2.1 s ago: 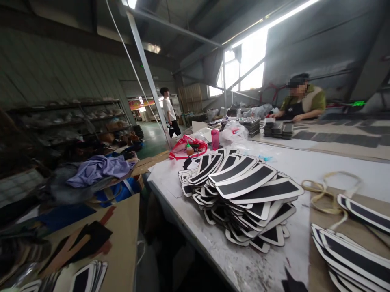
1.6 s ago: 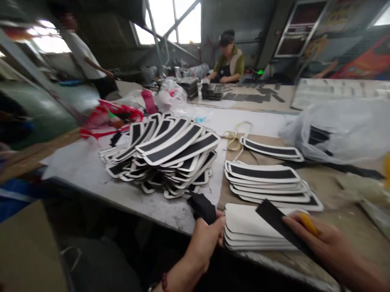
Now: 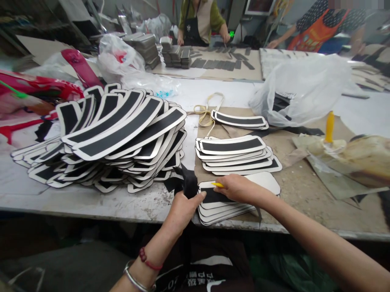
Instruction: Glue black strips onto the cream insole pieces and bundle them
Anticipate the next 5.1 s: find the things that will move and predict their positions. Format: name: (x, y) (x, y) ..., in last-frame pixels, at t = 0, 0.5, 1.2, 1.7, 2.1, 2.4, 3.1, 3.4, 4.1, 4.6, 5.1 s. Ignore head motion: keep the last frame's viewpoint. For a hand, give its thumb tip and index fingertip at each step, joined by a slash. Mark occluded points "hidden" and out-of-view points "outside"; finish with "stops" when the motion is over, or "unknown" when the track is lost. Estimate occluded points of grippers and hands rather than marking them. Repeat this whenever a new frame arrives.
yellow-handled glue brush: (219, 185) (229, 187) (272, 182) (264, 178) (264, 176) (283, 174) (304, 194) (301, 201) (307, 221) (299, 222) (294, 220)
bunch of black strips: (186, 182) (185, 182) (183, 183) (183, 181) (183, 182) (184, 181) (170, 184) (170, 189) (167, 191) stops
black strip: (224, 196) (224, 197) (230, 193) (227, 192) (226, 192) (232, 188) (239, 188) (236, 192) (232, 205) stops
cream insole piece: (238, 188) (238, 188) (238, 188) (238, 188) (238, 188) (238, 188) (239, 189) (235, 194) (232, 207) stops
left hand: (207, 194)/(203, 194) (202, 193)/(200, 192) (203, 194)/(198, 192) (203, 193)/(197, 195) (202, 192)/(196, 194) (203, 192)/(198, 195) (190, 186)/(187, 197) (192, 195)/(186, 195) (188, 196)/(186, 191) (185, 194)/(184, 187) (181, 193)/(186, 190)
right hand: (216, 190)/(220, 191) (229, 197)/(228, 195) (261, 185)/(268, 188) (255, 180)/(263, 181) (256, 179)/(267, 180) (276, 170)/(276, 178) (279, 174)/(283, 180) (279, 178)/(283, 184) (279, 200)/(286, 205) (277, 200)/(281, 205) (277, 196)/(277, 201)

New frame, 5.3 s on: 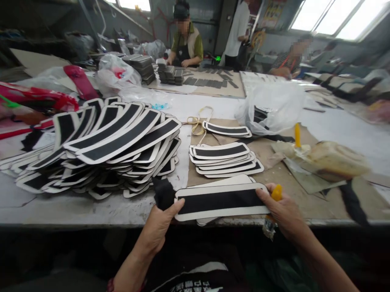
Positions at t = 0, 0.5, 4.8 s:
bunch of black strips: (164, 194) (163, 192) (175, 182)
black strip: (221, 200) (211, 201) (212, 152)
cream insole piece: (221, 200) (214, 201) (212, 152)
left hand: (183, 195)/(177, 186) (184, 195)/(175, 185) (189, 192)/(180, 206)

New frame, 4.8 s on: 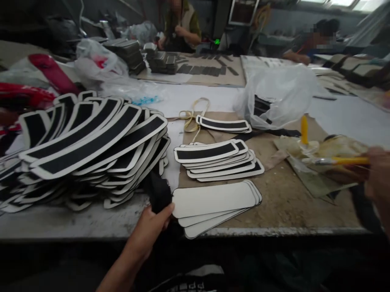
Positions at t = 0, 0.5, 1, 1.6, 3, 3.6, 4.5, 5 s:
yellow-handled glue brush: hidden (214, 209) (244, 203) (278, 206) (210, 251) (245, 209) (194, 195) (191, 198)
bunch of black strips: (158, 192) (157, 200) (157, 199) (159, 201) (159, 246) (134, 223) (159, 197) (162, 197)
black strip: hidden hidden hidden hidden (187, 228) (224, 234) (208, 210) (208, 213)
left hand: (175, 204)/(165, 220) (176, 216)/(172, 229) (175, 217)/(172, 229) (176, 216)/(173, 229) (179, 266)/(186, 272) (159, 233)/(159, 242) (176, 210)/(174, 213) (182, 207)/(177, 211)

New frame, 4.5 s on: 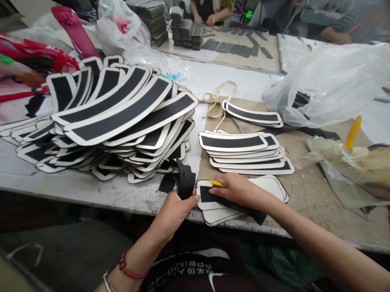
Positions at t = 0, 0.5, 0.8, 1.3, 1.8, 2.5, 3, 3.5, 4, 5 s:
yellow-handled glue brush: (218, 184) (214, 186) (274, 191) (277, 186) (272, 187) (312, 192) (314, 227) (310, 158) (313, 193) (298, 200)
bunch of black strips: (184, 180) (187, 180) (186, 180) (185, 182) (185, 181) (183, 183) (178, 187) (180, 149) (189, 194) (189, 193)
black strip: (232, 201) (229, 203) (232, 196) (231, 196) (228, 197) (229, 194) (239, 198) (245, 138) (242, 141) (242, 141)
cream insole piece: (238, 192) (238, 192) (238, 192) (238, 192) (238, 192) (238, 192) (242, 201) (246, 137) (242, 141) (242, 141)
left hand: (202, 196)/(198, 198) (206, 193)/(200, 196) (205, 195)/(199, 199) (205, 196)/(192, 212) (206, 197)/(193, 212) (205, 198)/(192, 208) (200, 201)/(186, 220) (204, 153)/(197, 170) (208, 207)/(197, 232) (208, 208)/(204, 231)
right hand: (211, 191)/(218, 193) (210, 194)/(215, 194) (262, 195)/(270, 200) (270, 190)/(274, 193) (269, 191)/(271, 190) (300, 188)/(302, 196) (304, 194)/(303, 205) (295, 132)/(302, 146) (344, 171)/(297, 180) (293, 194)/(290, 195)

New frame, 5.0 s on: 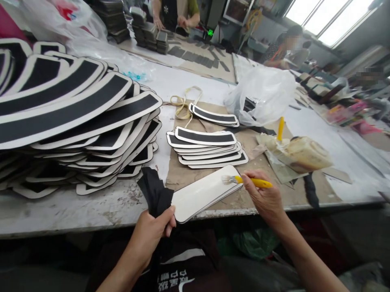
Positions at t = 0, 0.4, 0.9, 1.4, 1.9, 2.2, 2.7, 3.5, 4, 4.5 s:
yellow-handled glue brush: (248, 181) (256, 183) (242, 205) (235, 207) (188, 233) (196, 233) (219, 235) (194, 191) (191, 191) (244, 176)
bunch of black strips: (157, 194) (156, 194) (156, 193) (140, 206) (140, 225) (148, 223) (165, 231) (152, 195) (154, 192) (156, 192)
black strip: hidden hidden hidden hidden hidden (165, 214) (206, 216) (201, 203) (200, 201) (210, 194)
left hand: (177, 204)/(174, 228) (178, 204)/(174, 227) (178, 205)/(176, 228) (166, 211)/(162, 235) (171, 233)/(165, 262) (173, 236)/(177, 249) (190, 252)/(190, 269) (179, 208)/(175, 215) (182, 202)/(175, 221) (180, 202)/(172, 228)
right hand: (244, 177)/(242, 179) (248, 179)/(245, 178) (229, 205)/(224, 202) (228, 194)/(217, 205) (153, 225)/(171, 220) (167, 214)/(180, 222) (218, 202)/(219, 206) (190, 202)/(197, 203) (189, 201)/(194, 201) (234, 181)/(238, 185)

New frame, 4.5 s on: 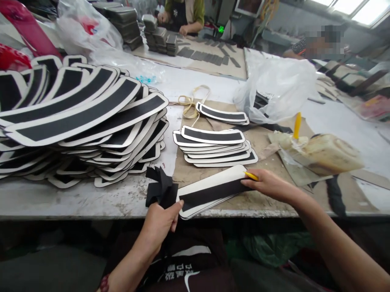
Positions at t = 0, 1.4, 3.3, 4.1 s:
yellow-handled glue brush: (251, 176) (247, 168) (265, 198) (263, 207)
bunch of black strips: (161, 188) (163, 190) (141, 198) (139, 198)
black strip: (214, 193) (211, 189) (206, 197) (204, 205)
cream insole piece: (214, 191) (214, 191) (207, 196) (204, 204)
left hand: (184, 199)/(175, 224) (185, 198)/(176, 225) (163, 202)/(160, 205) (161, 208)/(157, 211)
right hand: (240, 181)/(245, 185) (239, 170)/(249, 173) (247, 181)/(251, 189) (245, 189)/(248, 195)

